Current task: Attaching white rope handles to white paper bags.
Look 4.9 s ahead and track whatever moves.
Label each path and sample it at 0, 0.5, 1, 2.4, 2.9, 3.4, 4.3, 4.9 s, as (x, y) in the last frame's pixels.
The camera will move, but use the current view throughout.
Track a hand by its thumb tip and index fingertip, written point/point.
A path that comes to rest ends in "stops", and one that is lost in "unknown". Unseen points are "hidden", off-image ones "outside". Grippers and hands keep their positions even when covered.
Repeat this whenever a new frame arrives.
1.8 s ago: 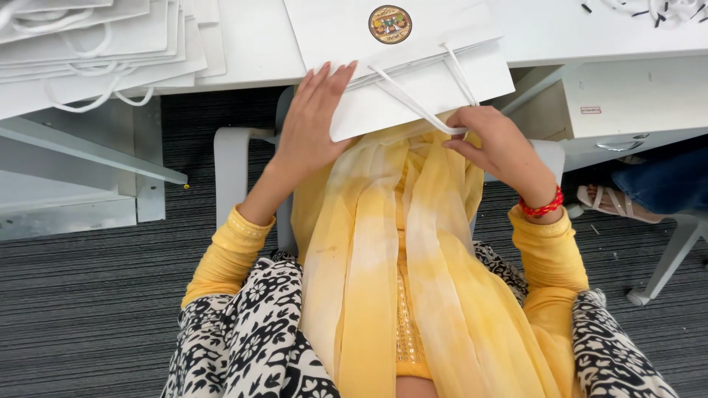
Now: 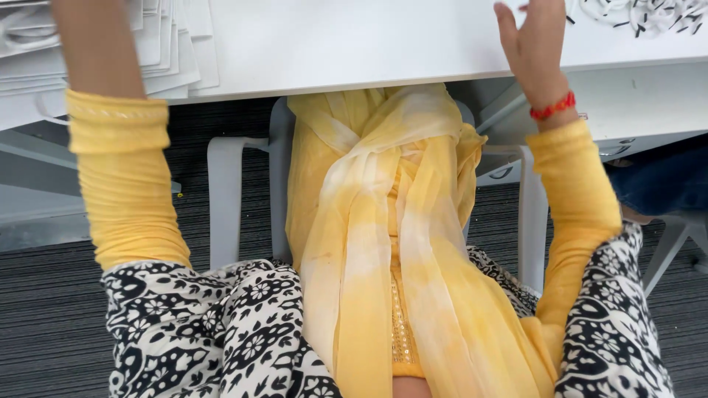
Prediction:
white rope handle with black tips: hidden hidden hidden hidden hidden (409, 47) (458, 37) (459, 36)
left hand: outside (340, 73)/(338, 40) (292, 54)/(264, 15) (349, 85)/(343, 58) (352, 90)/(344, 62) (349, 88)/(341, 60) (331, 69)/(338, 63) (332, 73)/(342, 65)

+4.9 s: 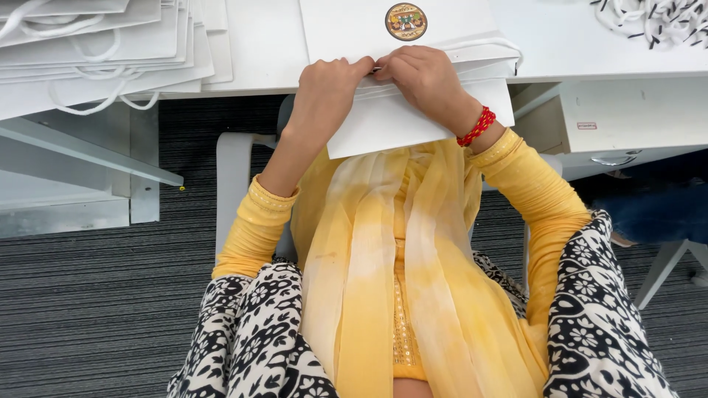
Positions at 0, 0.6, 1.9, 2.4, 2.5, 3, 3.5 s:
white rope handle with black tips: (481, 42) (479, 35) (432, 48) (430, 48) (430, 48) (428, 47) (424, 50)
left hand: (350, 74)/(360, 67) (344, 75)/(357, 70) (384, 85)/(378, 57) (385, 83)/(379, 57) (385, 82)/(378, 57) (383, 52)/(362, 65) (380, 53)/(363, 69)
right hand: (388, 74)/(385, 73) (382, 77)/(379, 71) (486, 55)/(468, 48) (471, 47)/(462, 58) (470, 46)/(462, 57) (462, 45)/(451, 34) (459, 58)/(454, 62)

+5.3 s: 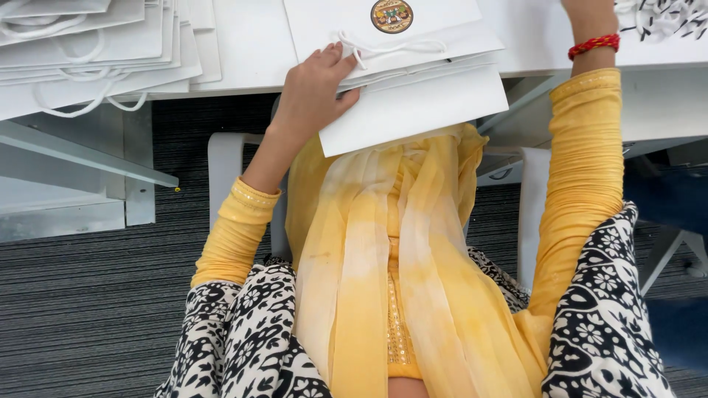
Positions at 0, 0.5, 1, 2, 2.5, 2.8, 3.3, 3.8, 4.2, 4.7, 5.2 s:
white rope handle with black tips: (393, 48) (390, 42) (406, 36) hidden hidden hidden (422, 19) stops
white rope handle with black tips: hidden hidden (641, 49) (417, 151) (425, 152) (429, 152) (437, 152) stops
left hand: (355, 88)/(349, 59) (365, 79)/(349, 56) (362, 67)/(354, 55) (358, 52)/(355, 47) (360, 55)/(356, 43) (361, 56)/(356, 47) stops

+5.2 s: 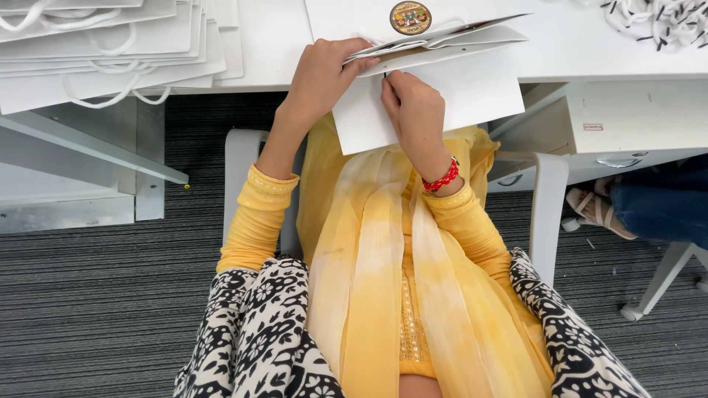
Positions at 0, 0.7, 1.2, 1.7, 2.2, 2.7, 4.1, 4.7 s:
left hand: (375, 59)/(370, 51) (375, 58)/(371, 47) (378, 58)/(374, 45) (374, 48)/(370, 44) (367, 17)/(365, 29) (368, 19)/(367, 30) (375, 58)/(371, 45) (371, 62)/(371, 50)
right hand: (385, 84)/(393, 91) (387, 80)/(394, 88) (389, 76)/(386, 75) (387, 75)/(383, 69) (397, 60)/(401, 63) (390, 46)/(396, 49) (388, 74)/(406, 80) (386, 69)/(403, 75)

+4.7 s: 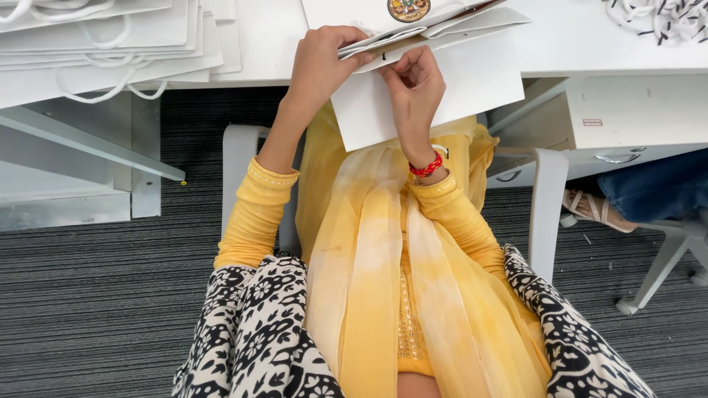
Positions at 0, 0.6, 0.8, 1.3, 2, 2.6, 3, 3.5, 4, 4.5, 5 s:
white paper bag with round logo: (420, 55) (418, 57) (418, 56) (417, 58) (417, 58) (412, 64) (402, 59) (407, 54) stops
white rope handle with black tips: (438, 11) (433, 17) (433, 16) (433, 17) (435, 19) (433, 28) hidden hidden hidden hidden hidden
white rope handle with black tips: (440, 148) (387, 90) (385, 91) (393, 102) (424, 104) (489, 97) (441, 127) (421, 113) stops
left hand: (369, 56)/(369, 43) (370, 54)/(370, 47) (367, 54)/(369, 48) (364, 55)/(370, 45) (361, 55)/(367, 48) (417, 72)/(397, 14) (437, 41)/(431, 28) (434, 7)/(422, 6) (437, 19)/(421, 17) (432, 35)/(421, 22) (432, 38)/(420, 28)
right hand: (385, 63)/(402, 69) (385, 60)/(383, 57) (381, 65)/(384, 66) (400, 58)/(401, 65) (431, 117)/(429, 97) (579, 108)/(579, 102) (493, 88)/(492, 79) (456, 38)/(467, 40) (454, 29)/(469, 32) (449, 39)/(461, 28) (454, 50)/(453, 31)

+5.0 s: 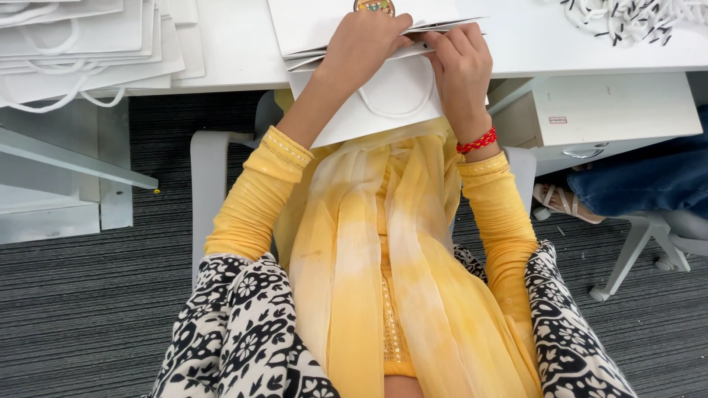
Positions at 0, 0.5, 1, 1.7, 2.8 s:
white rope handle with black tips: (400, 116) (400, 118) (396, 121) (392, 111) (379, 50)
left hand: (409, 41)/(397, 31) (402, 47)/(403, 30) (405, 53)/(398, 34) (409, 30)/(397, 18) (353, 49)/outside
right hand: (431, 53)/(429, 35) (425, 65)/(426, 55) (423, 58)/(427, 59) (445, 40)/(443, 43) (413, 28)/(414, 7)

